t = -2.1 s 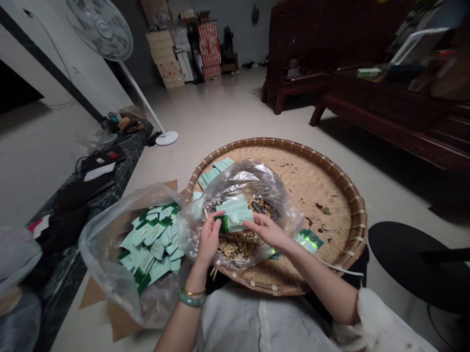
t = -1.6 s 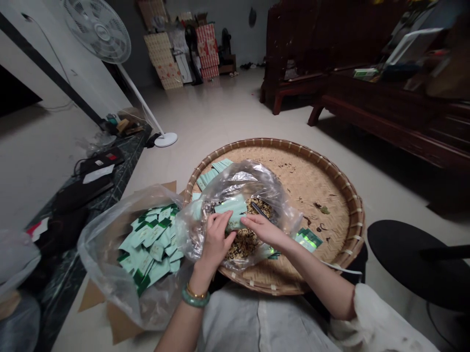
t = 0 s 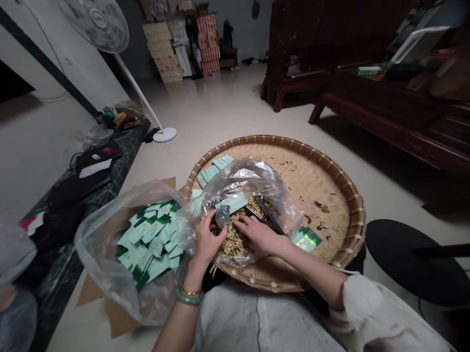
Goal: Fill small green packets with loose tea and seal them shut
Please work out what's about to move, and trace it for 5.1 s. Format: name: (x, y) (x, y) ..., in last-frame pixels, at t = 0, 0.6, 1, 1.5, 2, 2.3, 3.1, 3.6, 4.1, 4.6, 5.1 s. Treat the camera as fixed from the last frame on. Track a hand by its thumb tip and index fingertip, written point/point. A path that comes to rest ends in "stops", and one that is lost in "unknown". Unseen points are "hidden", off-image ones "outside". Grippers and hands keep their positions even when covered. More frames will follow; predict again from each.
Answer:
small green tea packet: (222, 217) (222, 217) (222, 217) (223, 217) (227, 220) (229, 223) (229, 222) (232, 220) (229, 222) stops
left hand: (225, 225)/(217, 210) (224, 226)/(217, 210) (224, 226)/(217, 210) (225, 226)/(217, 211) (227, 228)/(224, 211) stops
right hand: (251, 241)/(232, 224) (239, 259)/(224, 248) (239, 244)/(233, 239) (245, 233)/(238, 225) (249, 217)/(241, 211) (244, 221)/(231, 217) (246, 214)/(226, 201) (244, 218)/(232, 216) (247, 219)/(238, 218) (245, 229)/(242, 231) (236, 215)/(228, 209)

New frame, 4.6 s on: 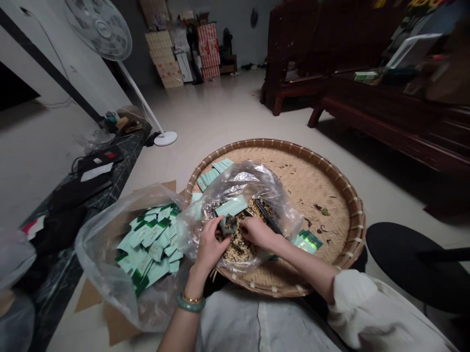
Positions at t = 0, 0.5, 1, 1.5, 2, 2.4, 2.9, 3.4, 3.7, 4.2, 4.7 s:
small green tea packet: (228, 226) (227, 225) (231, 224) (233, 226) (233, 235) (233, 239) (233, 237) (232, 234) (234, 236) (233, 228) (232, 235)
left hand: (226, 234)/(225, 217) (226, 234)/(226, 215) (231, 233)/(227, 215) (234, 241)/(233, 233) (236, 237)/(237, 227) (238, 235)/(237, 230) (240, 235)/(239, 233) (240, 228)/(237, 226) (234, 224)/(239, 230) (242, 236)/(239, 230) (235, 238)/(237, 229)
right hand: (245, 232)/(242, 234) (236, 218)/(228, 212) (240, 223)/(238, 225) (240, 222)/(245, 222) (237, 230)/(248, 232) (238, 223)/(245, 226) (237, 225)/(239, 223) (236, 224)/(240, 225) (236, 224)/(244, 228) (241, 217)/(241, 214) (243, 241)/(238, 239)

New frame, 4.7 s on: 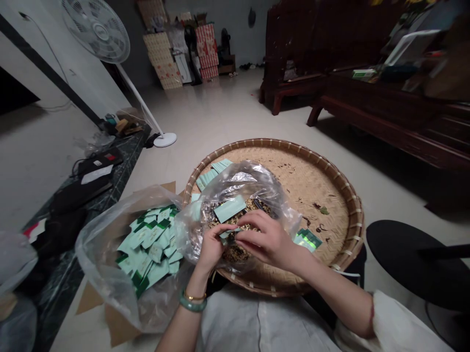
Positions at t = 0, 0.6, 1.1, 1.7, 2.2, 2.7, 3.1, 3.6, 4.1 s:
small green tea packet: (230, 235) (235, 235) (231, 233) (222, 232) (233, 244) (231, 235) (227, 236) (235, 242) (235, 239)
black handheld heat sealer: hidden (263, 218) (263, 218) (263, 218) (263, 218) (259, 214) (260, 216) (250, 225) (251, 222)
left hand: (233, 238)/(236, 229) (222, 245)/(232, 221) (230, 239)/(231, 219) (227, 238)/(224, 218) (231, 227)/(234, 241) (240, 229)/(240, 228) (237, 230)/(235, 229) (249, 240)/(245, 237) (244, 236)/(243, 236)
right hand: (241, 241)/(236, 240) (239, 239)/(234, 233) (238, 231)/(236, 231) (248, 227)/(239, 211) (234, 226)/(243, 233) (260, 225)/(256, 206) (260, 224)/(254, 210) (249, 228)/(242, 222) (250, 225)/(244, 220)

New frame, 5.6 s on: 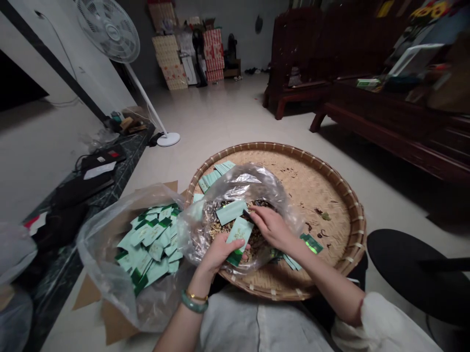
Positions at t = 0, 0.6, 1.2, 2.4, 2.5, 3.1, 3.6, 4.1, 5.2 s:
small green tea packet: (238, 241) (163, 226) hidden hidden hidden hidden hidden hidden hidden
small green tea packet: (231, 211) (228, 211) (222, 213) (235, 228) (235, 227) (240, 231) (242, 234) (240, 235) (212, 214)
small green tea packet: hidden hidden hidden (232, 211) (232, 211) (232, 211) (232, 211) (232, 211) (234, 195)
left hand: (247, 242)/(246, 244) (163, 230)/(173, 213) (217, 222)/(211, 211) (230, 232)/(230, 231) (230, 233)/(230, 231) (229, 231)/(232, 227) (227, 230)/(231, 224) (233, 243)/(240, 225) (219, 219)/(215, 212)
right hand: (252, 215)/(247, 209) (230, 220)/(226, 211) (229, 214)/(226, 216) (241, 227)/(245, 234) (243, 229)/(245, 235) (252, 232)/(246, 233) (246, 228)/(242, 232) (242, 231)/(241, 243) (242, 198)/(240, 195)

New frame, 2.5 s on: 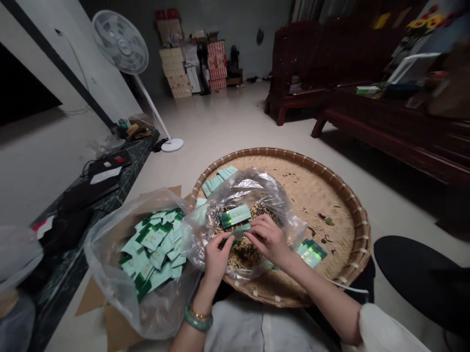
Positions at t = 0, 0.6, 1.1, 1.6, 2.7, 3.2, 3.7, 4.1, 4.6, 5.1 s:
small green tea packet: (239, 232) (243, 235) (245, 239) (243, 240) (216, 219) (219, 215) (229, 235) (228, 227) (239, 231) (238, 236)
small green tea packet: (235, 216) (235, 216) (235, 216) (235, 216) (237, 200) (230, 221) (225, 216) (221, 213) stops
left hand: (234, 238)/(233, 236) (233, 235)/(235, 232) (231, 235)/(234, 228) (236, 248)/(243, 229) (223, 224)/(219, 217) (225, 227)/(220, 220) (235, 245)/(231, 232) (234, 234)/(229, 223) (238, 240)/(235, 223) (241, 242)/(239, 223)
right hand: (247, 233)/(248, 239) (255, 236)/(249, 237) (250, 232)/(246, 236) (246, 236)/(245, 248) (245, 203)/(243, 200) (240, 220)/(232, 206) (233, 224)/(226, 217) (240, 212)/(239, 209) (261, 225)/(248, 213) (259, 230)/(241, 228)

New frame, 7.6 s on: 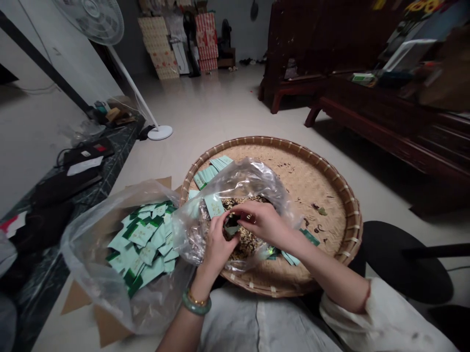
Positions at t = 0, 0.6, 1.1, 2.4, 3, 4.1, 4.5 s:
small green tea packet: (231, 226) (232, 229) (233, 234) (233, 231) (233, 231) (260, 223) (267, 228)
left hand: (235, 231)/(230, 210) (234, 233)/(232, 213) (236, 235)/(235, 214) (235, 234)/(231, 213) (235, 234)/(231, 213) (262, 236)/(250, 213) (263, 243)/(258, 238)
right hand: (240, 221)/(229, 215) (245, 225)/(244, 228) (238, 223)/(232, 224) (245, 224)/(245, 228) (247, 219)/(241, 205) (274, 217)/(271, 221) (287, 213)/(289, 221)

